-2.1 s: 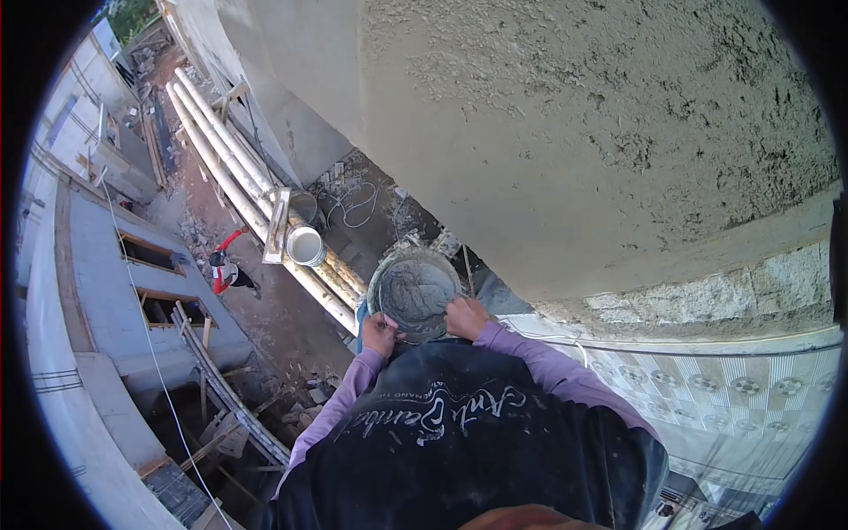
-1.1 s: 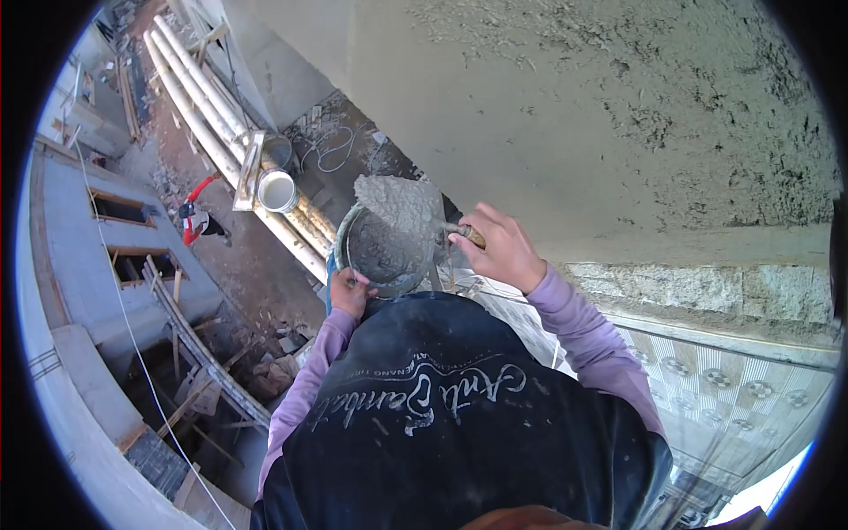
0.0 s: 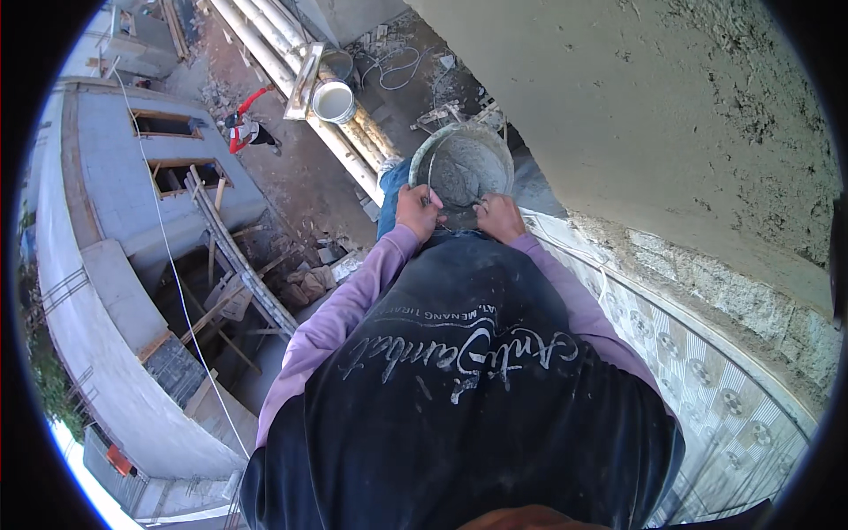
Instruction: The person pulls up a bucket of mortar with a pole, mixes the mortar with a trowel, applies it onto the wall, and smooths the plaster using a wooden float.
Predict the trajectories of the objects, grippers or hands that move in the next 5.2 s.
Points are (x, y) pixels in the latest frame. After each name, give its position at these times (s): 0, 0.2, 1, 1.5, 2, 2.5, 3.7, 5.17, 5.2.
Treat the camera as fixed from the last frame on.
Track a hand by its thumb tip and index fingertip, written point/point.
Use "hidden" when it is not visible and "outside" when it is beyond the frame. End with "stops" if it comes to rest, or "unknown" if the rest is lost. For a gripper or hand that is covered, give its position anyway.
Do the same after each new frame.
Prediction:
grey mortar bucket: (462, 172) (452, 174) (436, 175) (453, 177) (448, 179) (438, 178) (438, 191) (445, 183) (445, 183)
pointed trowel with wooden handle: (461, 193) (472, 196) (652, 37) (476, 186) (475, 176) (562, 163) (471, 152) (499, 207) (510, 218)
left hand: (433, 204)/(435, 205) (427, 205)/(428, 206) (413, 213)/(415, 210) (424, 211)/(423, 211) (421, 209)/(421, 209) (412, 214)/(412, 213) (417, 215)/(417, 215) stops
right hand: (480, 206)/(488, 198) (496, 214)/(501, 207) (666, 64)/(659, 76) (486, 204)/(493, 199) (493, 199)/(501, 193) (604, 157)/(599, 164) (506, 180)/(513, 172) (539, 214)/(544, 212) (553, 213)/(554, 216)

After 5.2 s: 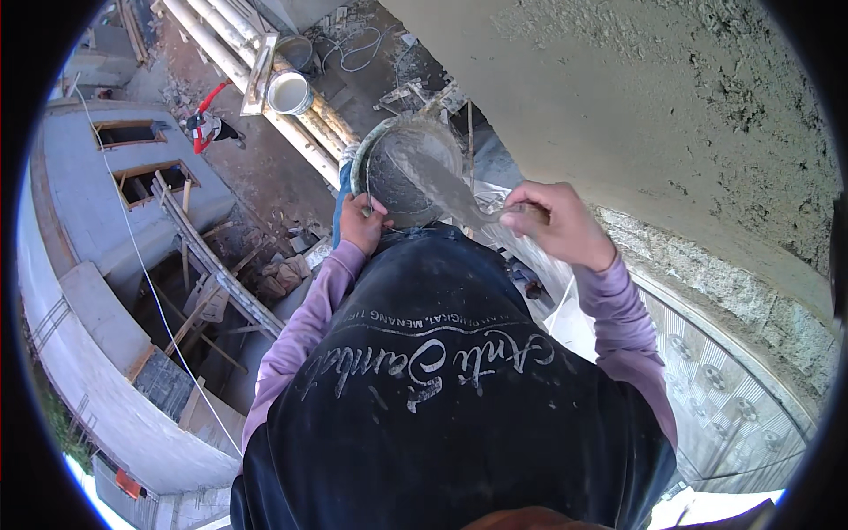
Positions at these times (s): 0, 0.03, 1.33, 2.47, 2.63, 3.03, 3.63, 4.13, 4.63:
grey mortar bucket: (408, 170) (408, 170) (391, 187) (397, 190) (395, 192) (399, 191) (396, 213) (395, 202) (408, 159)
pointed trowel with wooden handle: (461, 199) (474, 211) (430, 134) (481, 156) (464, 183) (437, 200) (470, 130) (498, 123) (416, 187)
left hand: (381, 209)/(382, 209) (381, 210)/(382, 209) (368, 234)/(369, 236) (376, 243)/(379, 233) (375, 242)/(378, 240) (379, 240)/(381, 241) (377, 269)/(378, 267) (376, 259)/(377, 258) (372, 201)/(371, 198)
right hand: (504, 206)/(510, 202) (519, 205)/(522, 208) (459, 159)/(466, 149) (495, 182)/(499, 179) (486, 194)/(492, 190) (466, 214)/(470, 209) (473, 116)/(476, 122) (509, 145)/(514, 142) (443, 202)/(448, 198)

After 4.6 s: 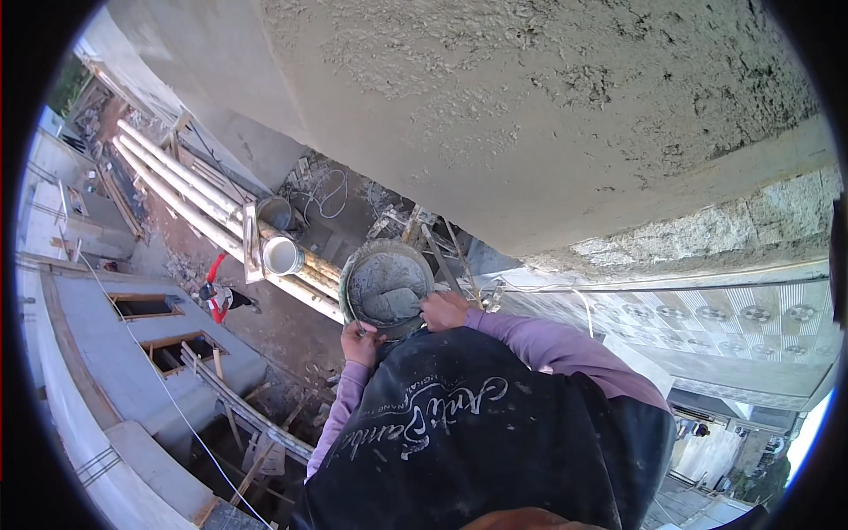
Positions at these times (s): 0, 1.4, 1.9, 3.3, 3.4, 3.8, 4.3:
grey mortar bucket: (387, 285) (388, 290) (401, 287) (404, 285) (403, 284) (389, 292) (391, 286)
pointed trowel with wooden handle: (403, 305) (526, 215) (412, 306) (431, 274) (418, 287) (403, 274) outside
left hand: (371, 328)/(369, 326) (375, 327)/(375, 327) (383, 321)/(382, 321) (383, 316)/(383, 318) (385, 316)/(386, 317) (375, 318)/(375, 317) (375, 317)/(375, 316)
right hand: (429, 308)/(432, 304) (550, 243)/(554, 240) (435, 311)/(440, 305) (449, 291)/(454, 284) (433, 301)/(438, 295) (433, 284)/(438, 273) outside

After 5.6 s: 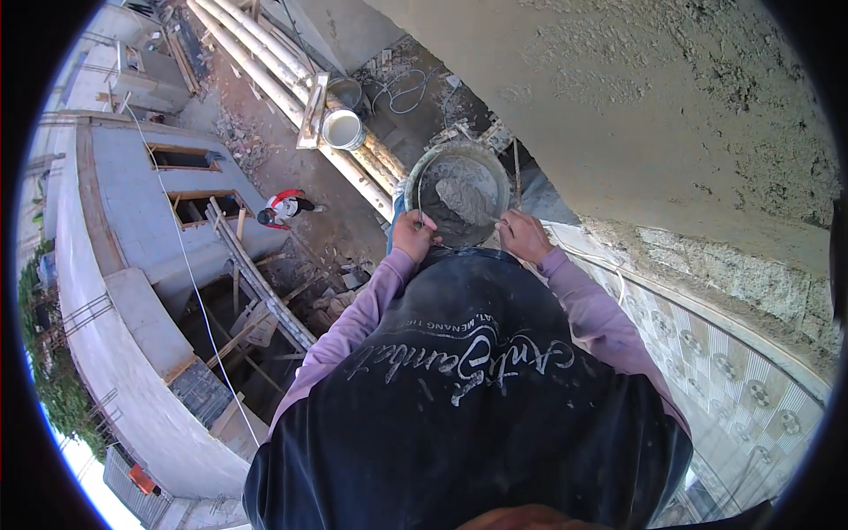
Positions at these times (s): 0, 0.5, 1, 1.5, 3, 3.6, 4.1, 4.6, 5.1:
grey mortar bucket: (457, 193) (453, 182) (452, 184) (455, 180) (379, 167) stops
pointed trowel with wooden handle: (476, 208) (564, 155) hidden (482, 186) (381, 176) stops
wooden plastering float: (313, 110) (313, 110) (313, 110) (313, 110) (313, 110) (310, 122) (298, 123) (298, 135) (437, 78)
left hand: (429, 225)/(430, 222) (423, 213)/(425, 211) (429, 210)/(430, 208) (441, 190)/(444, 186) (363, 169)/(361, 165) (302, 139)/(295, 134) (288, 129)/(280, 127) (275, 182)/(267, 178) (423, 177)/(435, 172)
right hand: (500, 222)/(504, 221) (586, 186)/(598, 171) (781, 196)/(763, 196) (495, 204)/(502, 201) (440, 154)/(444, 147) (494, 251)/(495, 253) (526, 284)/(527, 290) (473, 210)/(471, 221) (460, 179)/(441, 189)

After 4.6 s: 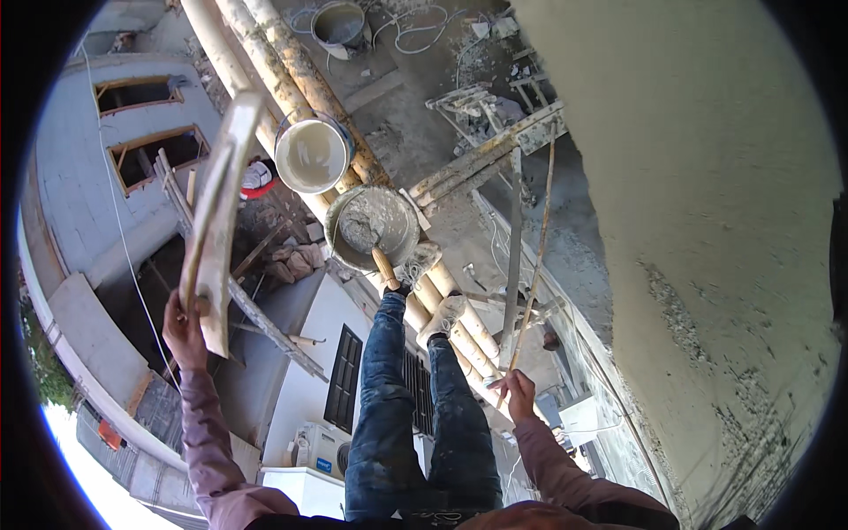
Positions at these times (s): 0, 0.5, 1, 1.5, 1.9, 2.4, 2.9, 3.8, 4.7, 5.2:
left hand: (197, 298)/(182, 282) (474, 435)/(496, 427) outside (610, 529)/(639, 519) (471, 391)/(480, 368) (372, 375)/(368, 354) (443, 342)/(448, 328) (457, 281)/(459, 257) (368, 311)/(359, 280) (458, 294)/(457, 246)
right hand: (509, 370)/(501, 381) (524, 418)/(490, 417) (603, 487)/(604, 480) outside unknown

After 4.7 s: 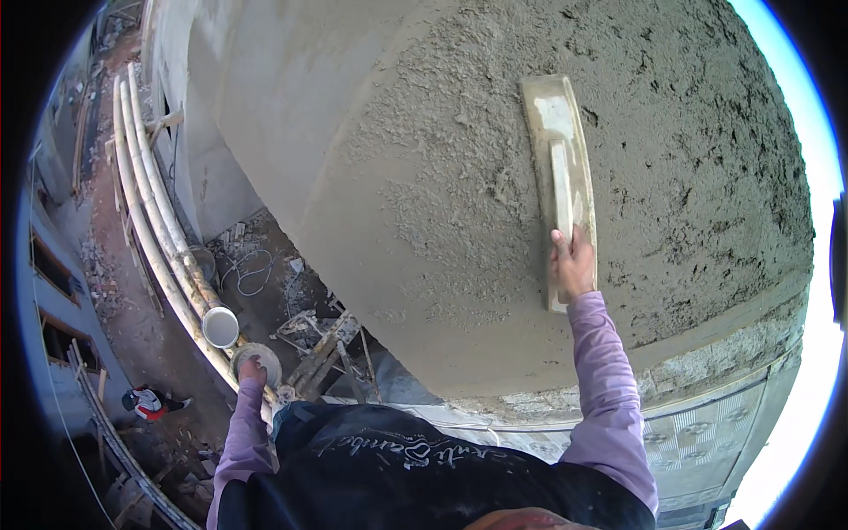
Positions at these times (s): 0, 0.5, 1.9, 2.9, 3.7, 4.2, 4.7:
wooden plastering float: (563, 189) (557, 69) (512, 103) (662, 252) (642, 304) (478, 326) (431, 374)
left hand: (266, 361)/(261, 350) (296, 330)/(292, 316) (247, 349)/(240, 332) (202, 374)/(195, 362) (261, 382)/(248, 363) (259, 412)/(249, 399) (279, 440)/(273, 435)
right hand: (563, 222)/(566, 222) (538, 45)/(548, 64) (522, 120)/(533, 136) (668, 210)/(658, 220) (630, 308)/(622, 302) (479, 352)/(485, 348) (436, 411)/(437, 410)

